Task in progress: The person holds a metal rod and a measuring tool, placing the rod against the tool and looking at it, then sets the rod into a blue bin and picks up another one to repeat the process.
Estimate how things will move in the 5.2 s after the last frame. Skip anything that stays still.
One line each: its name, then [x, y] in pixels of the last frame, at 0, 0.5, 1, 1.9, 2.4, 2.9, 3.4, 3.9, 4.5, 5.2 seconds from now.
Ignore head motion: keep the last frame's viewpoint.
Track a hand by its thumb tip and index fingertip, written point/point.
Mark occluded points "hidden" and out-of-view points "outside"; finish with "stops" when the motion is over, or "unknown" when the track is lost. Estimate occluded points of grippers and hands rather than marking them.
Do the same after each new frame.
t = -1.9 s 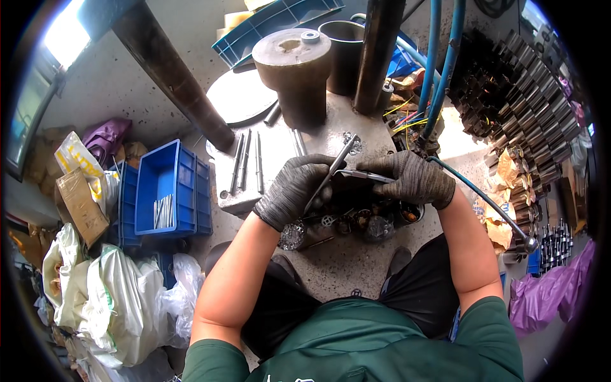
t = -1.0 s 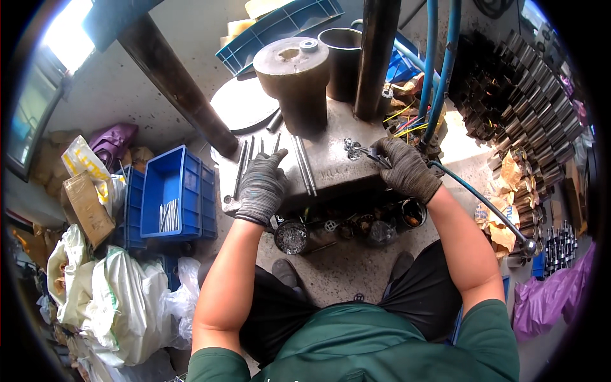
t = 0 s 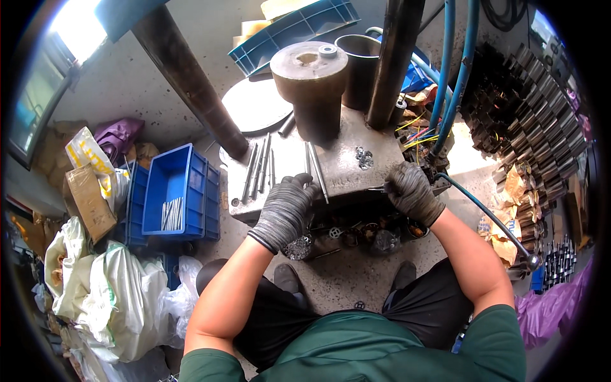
metal snap ring pliers: [386, 189] [407, 157] [390, 161] [361, 175] [380, 167] [396, 169] [368, 196] [363, 196] [355, 196] [372, 161]
slim steel rod: [308, 168] [284, 151] [341, 161] [310, 155] [329, 156] [342, 171] [347, 179] [343, 177] [332, 168] [320, 161]
left hand: [307, 204]/[316, 189] [299, 159]/[295, 151] [356, 174]/[355, 171] [327, 162]/[329, 168] [321, 169]/[332, 172] [331, 182]/[334, 172] [333, 186]/[343, 176] [327, 188]/[342, 173] [314, 179]/[333, 163] [309, 169]/[324, 152]
right hand: [390, 190]/[391, 183] [388, 172]/[392, 143] [370, 173]/[369, 155] [381, 188]/[365, 162] [387, 180]/[376, 158] [399, 182]/[391, 161] [375, 211]/[360, 189] [373, 212]/[356, 190] [359, 214]/[348, 187] [374, 167]/[376, 152]

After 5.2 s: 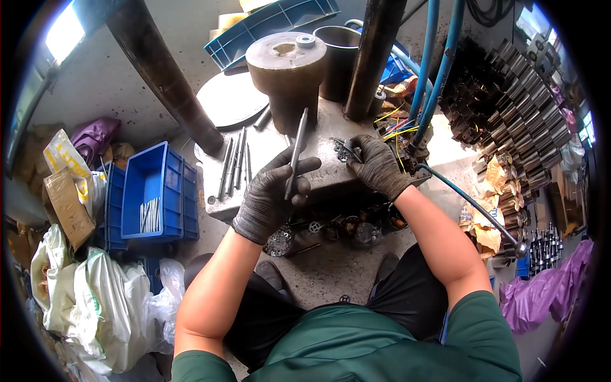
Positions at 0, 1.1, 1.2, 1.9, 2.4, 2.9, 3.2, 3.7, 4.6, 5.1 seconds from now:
metal snap ring pliers: [350, 153] [368, 121] [368, 122] [373, 137] [366, 154] [378, 146] [386, 139] [385, 163] [360, 180] [378, 162]
slim steel rod: [297, 154] [328, 133] [336, 127] [331, 123] [323, 123] [336, 130] [346, 138] [342, 158] [330, 178] [277, 144]
left hand: [285, 163]/[300, 145] [335, 145]/[332, 141] [340, 141]/[335, 135] [336, 139]/[335, 142] [332, 137]/[328, 137] [340, 136]/[340, 132] [337, 147]/[342, 140] [327, 165]/[334, 153] [325, 167]/[337, 173] [278, 173]/[282, 143]
right hand: [353, 159]/[355, 144] [353, 139]/[357, 128] [351, 140]/[355, 128] [370, 160]/[368, 133] [379, 165]/[367, 140] [383, 157]/[376, 135] [386, 155]/[384, 132] [385, 178]/[376, 156] [369, 196]/[355, 170] [375, 184]/[371, 171]

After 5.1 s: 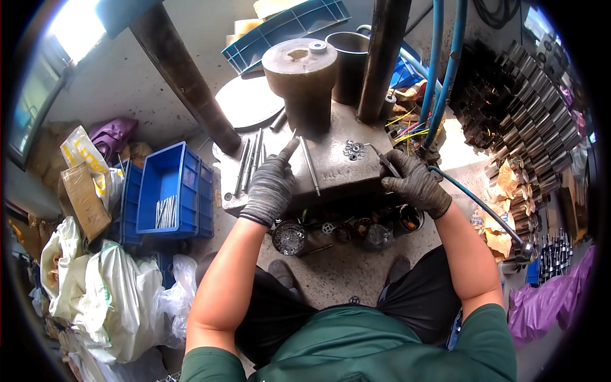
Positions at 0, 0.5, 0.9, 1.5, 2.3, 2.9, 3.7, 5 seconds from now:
metal snap ring pliers: [386, 162] [367, 176] [365, 178] [370, 185] [371, 163] [348, 171] [377, 157] [356, 189]
slim steel rod: [289, 145] [269, 148] [264, 166] stops
slim steel rod: [310, 166] [310, 166] [303, 156] [292, 143] [339, 159] [296, 147] [320, 151] [339, 170]
left hand: [290, 173]/[294, 144] [288, 178]/[291, 161] [312, 187]/[322, 174] [306, 156]/[305, 152] [353, 175]/[351, 179] [314, 157]/[314, 160] [316, 165]/[323, 166] [324, 184]/[339, 170]
right hand: [383, 184]/[380, 171] [374, 182]/[369, 166] [372, 183]/[371, 169] [377, 184]/[375, 175] [359, 182]/[362, 169] [369, 185]/[355, 161] [380, 169]/[373, 149] [370, 204]/[353, 182]

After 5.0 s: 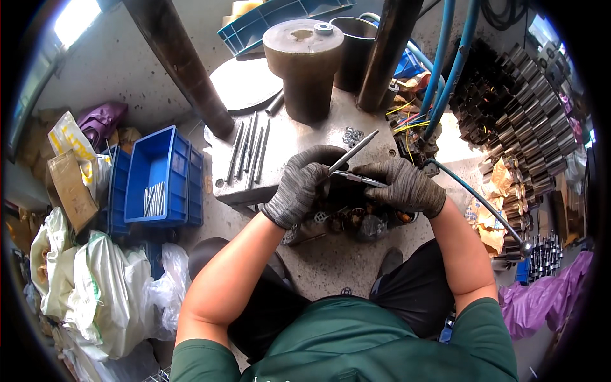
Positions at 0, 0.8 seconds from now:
metal snap ring pliers: [358, 179] [376, 165]
slim steel rod: [346, 158] [307, 143]
left hand: [327, 172]/[342, 157] [298, 153]/[317, 135]
right hand: [372, 195]/[356, 171] [385, 174]/[380, 161]

